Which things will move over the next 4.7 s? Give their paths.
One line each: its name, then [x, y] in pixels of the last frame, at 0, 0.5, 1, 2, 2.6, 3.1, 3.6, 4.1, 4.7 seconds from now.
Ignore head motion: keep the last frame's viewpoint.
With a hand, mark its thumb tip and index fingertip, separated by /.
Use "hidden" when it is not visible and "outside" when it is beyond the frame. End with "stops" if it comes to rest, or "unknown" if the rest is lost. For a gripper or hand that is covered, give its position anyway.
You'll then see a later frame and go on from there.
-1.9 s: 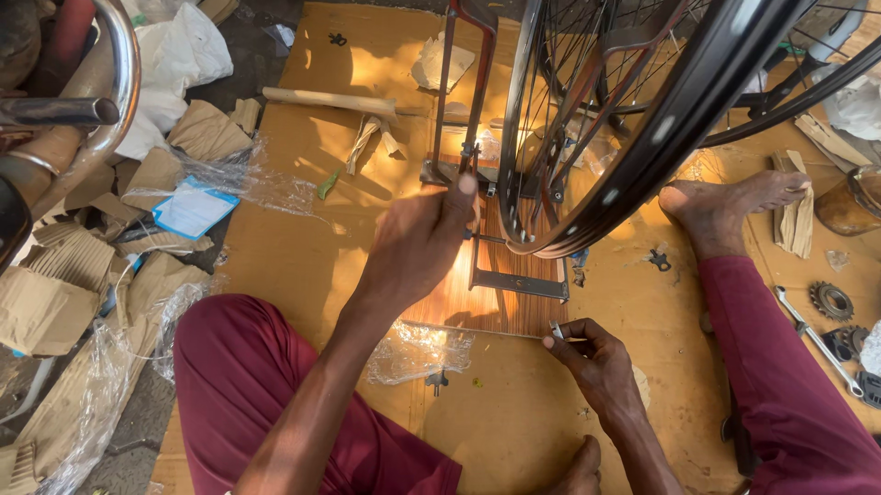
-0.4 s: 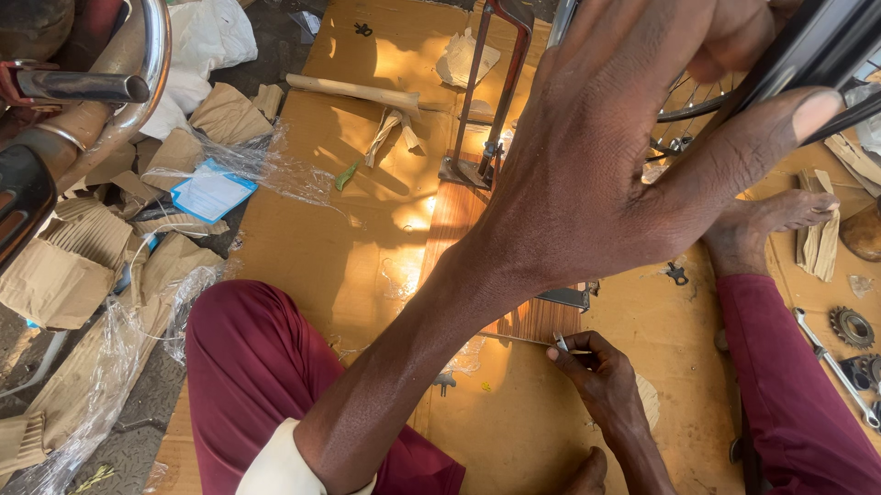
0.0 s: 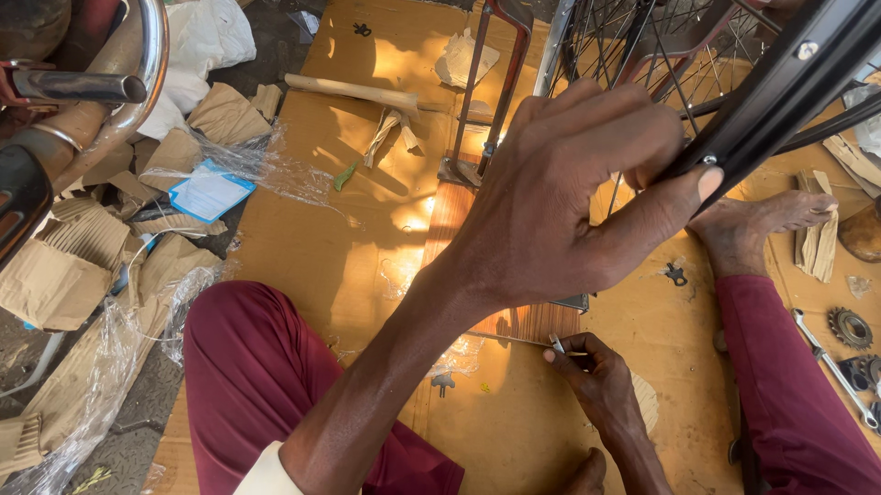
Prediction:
black spoked bicycle wheel: [743, 103] [698, 128] [708, 131] [747, 94] [767, 64] [677, 115] [567, 122] [569, 123] [621, 82]
round silver spoke wrench: [557, 345] [554, 345] [555, 346] [554, 346] [555, 345] [579, 323] [600, 256] [591, 254] hidden
left hand: [693, 190]/[648, 193] [496, 225]/[478, 222] [484, 169]/[486, 193] [716, 186]/[648, 186] [760, 149]/[652, 157] [640, 185]/[608, 184] [500, 283]/[513, 243] [499, 282]/[514, 244] [522, 284]/[512, 249]
right hand: [549, 352]/[556, 357] [548, 353]/[556, 357] [548, 354]/[557, 357] [548, 353]/[555, 356] [548, 352]/[555, 356] [573, 335]/[571, 334] [585, 282]/[626, 237] [575, 282]/[621, 236] [587, 225]/[615, 174]

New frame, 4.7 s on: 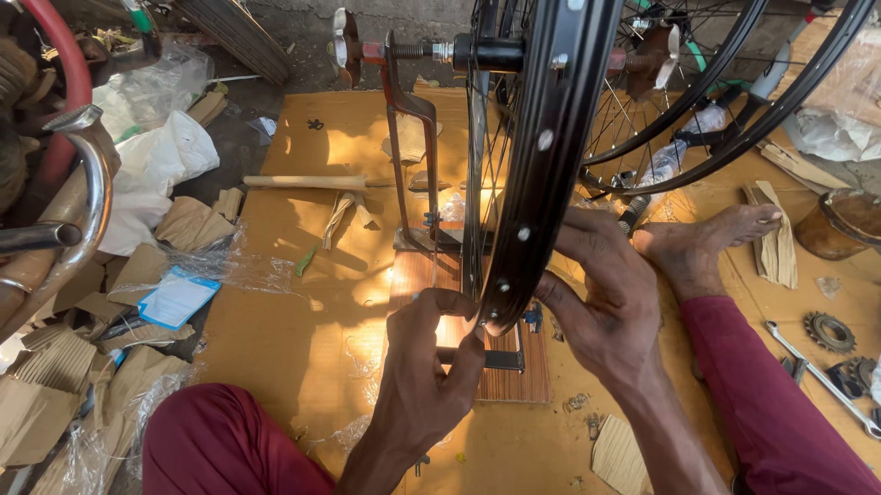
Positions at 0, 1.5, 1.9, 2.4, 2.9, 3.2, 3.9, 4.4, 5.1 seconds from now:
black spoked bicycle wheel: [544, 138] [588, 69] [587, 59] [601, 57] [598, 64] stops
round silver spoke wrench: hidden hidden hidden [564, 53] [567, 25] [562, 38] [552, 66] [562, 26] hidden
left hand: [480, 342]/[467, 308] [540, 258]/[528, 242] [539, 254]/[508, 202] [533, 260]/[529, 231] [530, 255]/[527, 223] [532, 256]/[529, 225] [532, 259]/[532, 229] [534, 257]/[532, 230] [537, 255]/[537, 235]
right hand: [522, 279]/[532, 230] [528, 109]/[583, 106] [587, 91]/[612, 41] [565, 77]/[610, 36] [541, 71]/[635, 74] [543, 83]/[601, 75] [592, 54]/[551, 47] [514, 16]/[624, 68] [537, 108]/[588, 122]

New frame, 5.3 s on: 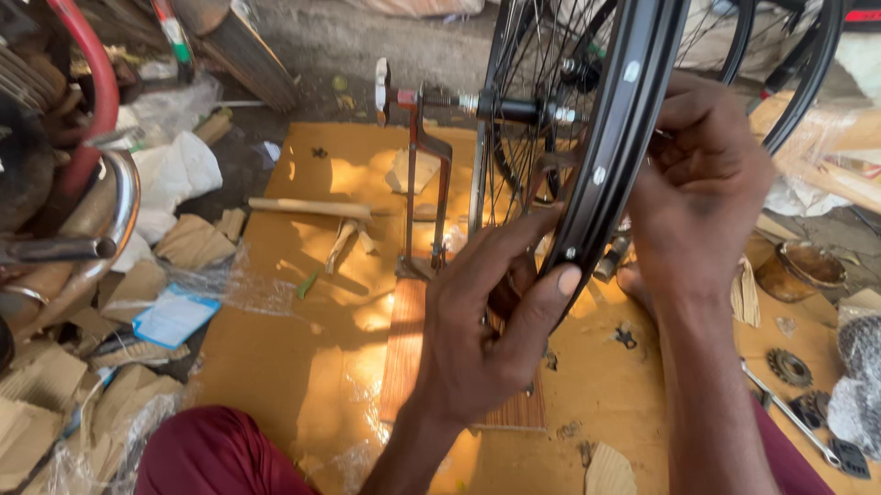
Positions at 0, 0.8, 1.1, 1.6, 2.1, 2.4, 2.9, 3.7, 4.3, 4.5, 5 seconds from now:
black spoked bicycle wheel: [599, 138] [582, 219] [590, 199] [602, 191] [601, 189] [600, 217] [595, 224] [595, 224] [618, 185] [616, 189] [633, 202]
round silver spoke wrench: hidden [545, 396] [523, 414] [518, 421] stops
left hand: [566, 276]/[554, 220] [506, 261]/[507, 250] [618, 295]/[555, 264] [601, 267]/[547, 274] [602, 267]/[551, 278] [483, 224]/[482, 278] [387, 227]/[395, 304] [469, 243]/[502, 285] [605, 278]/[547, 281] [592, 285]/[540, 295] [613, 235]/[565, 245]
right hand: [612, 128]/[637, 124] [537, 411]/[545, 409] [518, 429]/[526, 426] [512, 435]/[523, 435] stops

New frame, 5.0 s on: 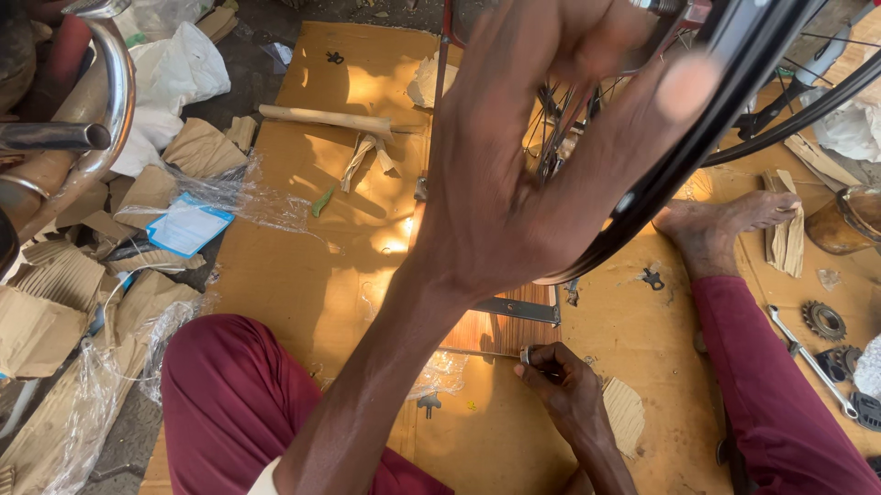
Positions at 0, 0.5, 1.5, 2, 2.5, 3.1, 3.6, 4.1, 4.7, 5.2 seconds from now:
black spoked bicycle wheel: [709, 117] [648, 112] [597, 98] [651, 57] [658, 30] [670, 23] [675, 20] [676, 30] [659, 57] [662, 32]
round silver spoke wrench: [526, 356] [578, 300] [604, 176] [632, 34] outside hidden hidden outside outside outside
left hand: [699, 145]/[627, 161] [548, 205]/[548, 207] [499, 285]/[502, 270] [591, 222]/[566, 224] [600, 194]/[573, 217] [606, 196]/[571, 228] [576, 241]/[573, 195] [588, 223]/[580, 216] [584, 222]/[579, 216] [595, 214]/[578, 180]
right hand: [520, 369]/[531, 369] [567, 320]/[580, 306] [577, 243]/[597, 184] [706, 28]/[658, 14] outside/[712, 16] [615, 61]/[689, 68] [684, 35]/outside [658, 3]/outside [714, 17]/[746, 10] outside

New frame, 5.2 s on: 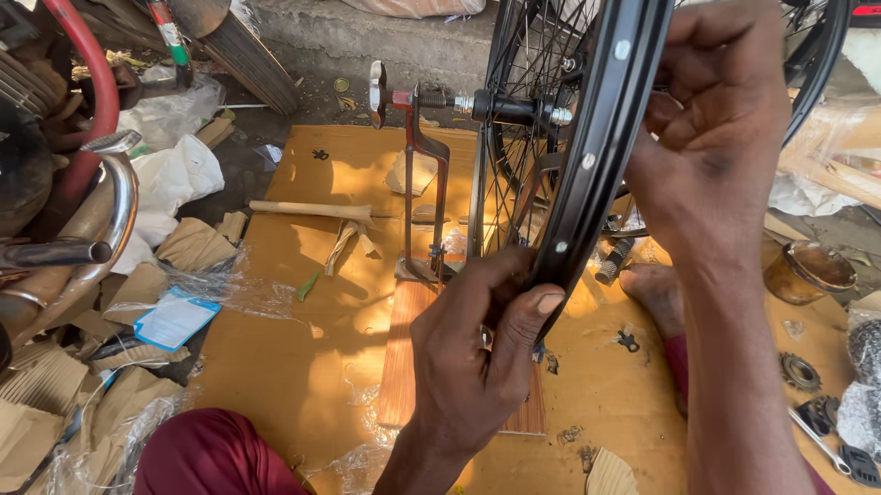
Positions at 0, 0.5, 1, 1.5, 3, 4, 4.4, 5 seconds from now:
black spoked bicycle wheel: [585, 138] [588, 136] [590, 135] [585, 133] [594, 124] [597, 123] [591, 129] [585, 129]
round silver spoke wrench: [578, 91] [573, 104] [569, 116] hidden hidden [566, 127] [566, 117] hidden
left hand: [542, 294]/[526, 265] [533, 298]/[534, 269] [532, 302]/[534, 273] [535, 297]/[540, 277] [537, 293]/[543, 270] [544, 279]/[544, 253] [541, 291]/[543, 268] [564, 265]/[543, 226]
right hand: [598, 101]/[644, 79] [609, 120]/[557, 104] [528, 105]/[603, 144] [544, 186]/[593, 194] [550, 144]/[604, 162] [542, 155]/[588, 110] [531, 140]/[573, 126] [589, 119]/[627, 121]

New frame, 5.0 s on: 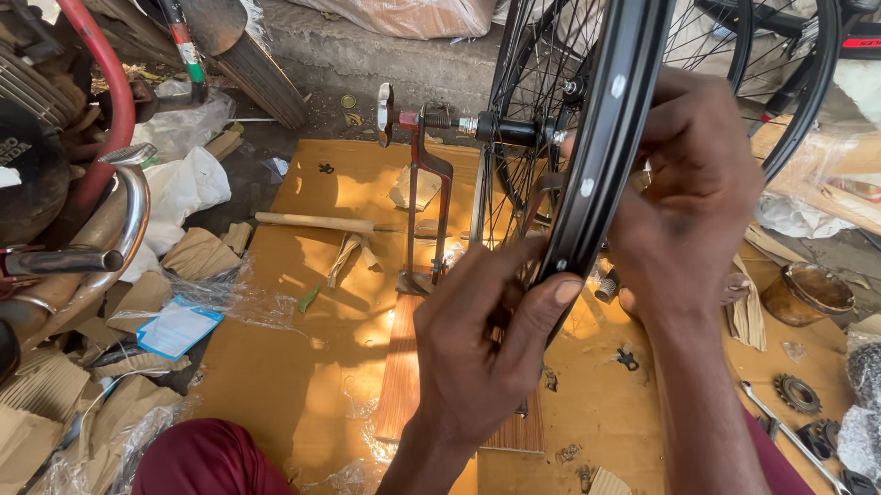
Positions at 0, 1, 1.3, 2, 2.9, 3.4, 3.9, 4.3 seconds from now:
round silver spoke wrench: hidden [587, 94] [582, 111] hidden [570, 132] [571, 109] [561, 151] [568, 144]
left hand: [564, 282]/[543, 244] [548, 298]/[550, 257] [545, 302]/[550, 265] [551, 296]/[547, 254] [538, 308]/[544, 265] [553, 286]/[560, 252] [546, 296]/[547, 287] [551, 302]/[542, 311]
right hand: [589, 142]/[626, 144] [546, 94]/[612, 112] [584, 162]/[639, 157] [601, 119]/[630, 84] [539, 133]/[616, 171] [601, 120]/[602, 125] [583, 137]/[567, 124] [530, 140]/[613, 156]

